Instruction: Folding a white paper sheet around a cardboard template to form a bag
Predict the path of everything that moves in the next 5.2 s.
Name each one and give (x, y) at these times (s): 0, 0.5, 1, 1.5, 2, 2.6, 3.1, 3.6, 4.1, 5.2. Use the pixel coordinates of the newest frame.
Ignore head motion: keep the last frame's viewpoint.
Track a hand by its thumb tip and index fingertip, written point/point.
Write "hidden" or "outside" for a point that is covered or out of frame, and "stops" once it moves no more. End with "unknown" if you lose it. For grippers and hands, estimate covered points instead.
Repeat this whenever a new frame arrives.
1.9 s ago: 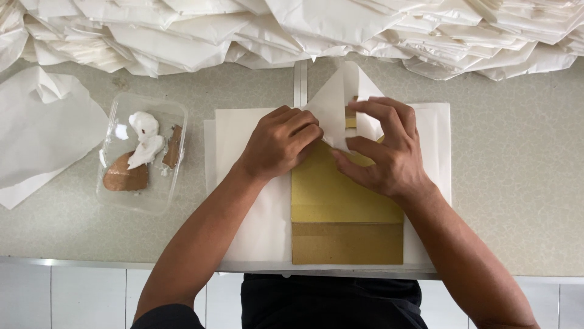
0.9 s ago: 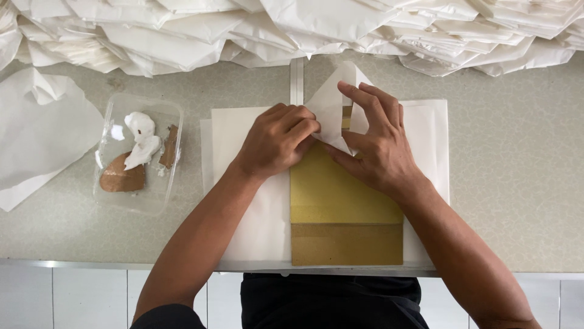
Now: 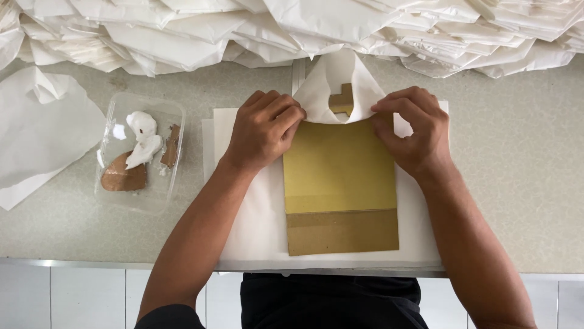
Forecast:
folded white paper sheet: (338, 84) (336, 100) stops
left hand: (302, 111)/(300, 120) (317, 141)/(303, 130) (327, 143)/(323, 136) (335, 154)/(329, 144) (335, 150)/(332, 145) (340, 156)/(338, 142) (327, 146)/(330, 143) (328, 143)/(331, 143) (328, 145)/(326, 147) (290, 118)/(297, 107)
right hand: (376, 114)/(377, 110) (373, 122)/(372, 124) (379, 124)/(372, 129) (376, 124)/(372, 127) (381, 118)/(372, 124) stops

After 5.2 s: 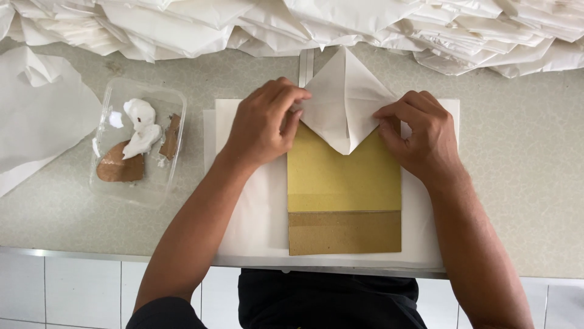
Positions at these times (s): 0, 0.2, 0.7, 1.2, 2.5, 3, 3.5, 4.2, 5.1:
left hand: (297, 111)/(306, 100) (306, 125)/(311, 99) (317, 134)/(326, 106) (305, 120)/(304, 94) (339, 122)/(324, 105) (341, 144)/(328, 104) (336, 155)/(327, 106) (338, 153)/(326, 108) (332, 160)/(323, 110)
right hand: (384, 116)/(380, 119) (385, 117)/(380, 120) (385, 115)/(380, 120) (384, 116)/(380, 120) (388, 118)/(379, 119) (391, 118)/(379, 119) (400, 105)/(397, 97) (360, 134)/(376, 112) (350, 141)/(363, 120)

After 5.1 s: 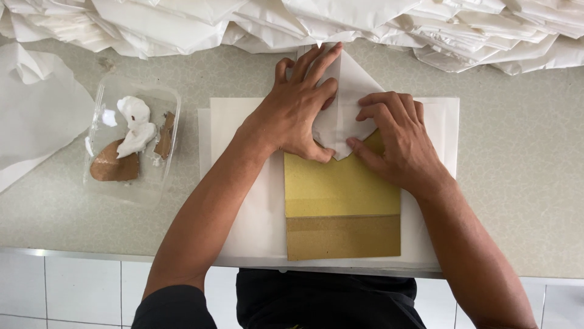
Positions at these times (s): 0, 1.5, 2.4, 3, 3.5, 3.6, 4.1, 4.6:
left hand: (331, 159)/(321, 108) (337, 141)/(324, 104) (338, 143)/(323, 101) (340, 144)/(321, 92) (339, 145)/(324, 85) (339, 145)/(332, 78) (343, 136)/(342, 64) (339, 105)/(343, 58)
right hand: (349, 140)/(362, 118) (340, 161)/(356, 115) (362, 122)/(376, 87) (342, 92)/(352, 58) (337, 80)/(340, 48) (336, 82)/(339, 49) (342, 108)/(340, 75) (337, 165)/(340, 120)

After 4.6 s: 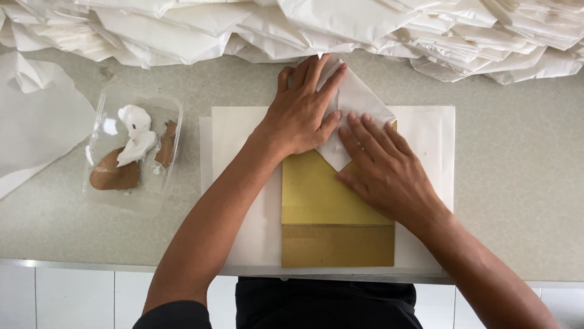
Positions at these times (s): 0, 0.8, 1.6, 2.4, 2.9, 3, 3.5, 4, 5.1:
left hand: (339, 113)/(343, 68) (300, 109)/(323, 81) (318, 103)/(321, 93) (328, 94)/(341, 59) (339, 116)/(345, 76) (339, 117)/(344, 77) (340, 117)/(342, 75) (339, 118)/(331, 61) (340, 116)/(326, 65)
right hand: (338, 172)/(341, 128) (337, 167)/(342, 143) (346, 159)/(348, 167) (345, 161)/(347, 164) (387, 116)/(404, 100) (379, 121)/(401, 104) (352, 144)/(380, 120) (358, 143)/(378, 102) (343, 79)/(345, 60)

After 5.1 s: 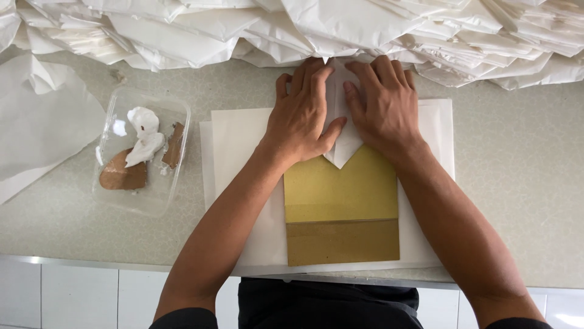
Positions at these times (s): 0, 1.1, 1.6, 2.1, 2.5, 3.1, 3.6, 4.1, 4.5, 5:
folded white paper sheet: (339, 113) (335, 114) (337, 114) (336, 116) (338, 116) (339, 117) (336, 117) (335, 116) (337, 115) (349, 130)
yellow-brown cardboard template: (341, 196) (341, 196) (341, 196) (341, 196) (341, 196) (341, 196) (341, 196) (341, 196) (341, 196) (347, 212)
left hand: (344, 120)/(331, 70) (333, 129)/(330, 70) (337, 126)/(334, 59) (310, 156)/(295, 102) (317, 184)/(298, 129) (337, 199)/(330, 144) (311, 122)/(303, 96) (314, 117)/(305, 93) (316, 120)/(294, 111) (320, 126)/(310, 110)
right hand: (348, 84)/(350, 65) (332, 98)/(333, 75) (333, 96)/(343, 69) (335, 95)/(338, 61) (337, 97)/(338, 63) (338, 98)/(339, 66) (333, 99)/(324, 79) (329, 96)/(324, 70) (330, 98)/(330, 79) (362, 69)/(351, 74)

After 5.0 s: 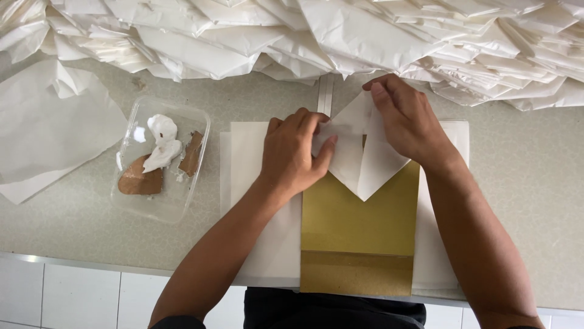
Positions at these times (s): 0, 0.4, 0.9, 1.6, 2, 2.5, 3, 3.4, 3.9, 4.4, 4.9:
folded white paper sheet: (362, 144) (361, 142) (360, 146) (361, 148) (360, 149) (359, 149) (359, 149) (359, 151) (357, 153) (355, 154) (360, 153)
left hand: (334, 139)/(325, 124) (331, 135)/(324, 122) (349, 163)/(350, 150) (362, 203)/(362, 186) (363, 200)/(359, 188) (365, 201)/(362, 187) (367, 199)/(358, 187) (308, 124)/(294, 139) (301, 119)/(293, 136) (310, 122)/(302, 132) (352, 220)/(366, 143)
right hand: (378, 86)/(365, 89) (369, 94)/(370, 86) (369, 107)/(367, 88) (366, 118)/(366, 97) (360, 111)/(362, 106) (361, 101)/(371, 104) (347, 113)/(363, 114) (326, 134)/(342, 131) (311, 147)/(325, 148) (333, 118)/(353, 120) (377, 141)/(376, 138)

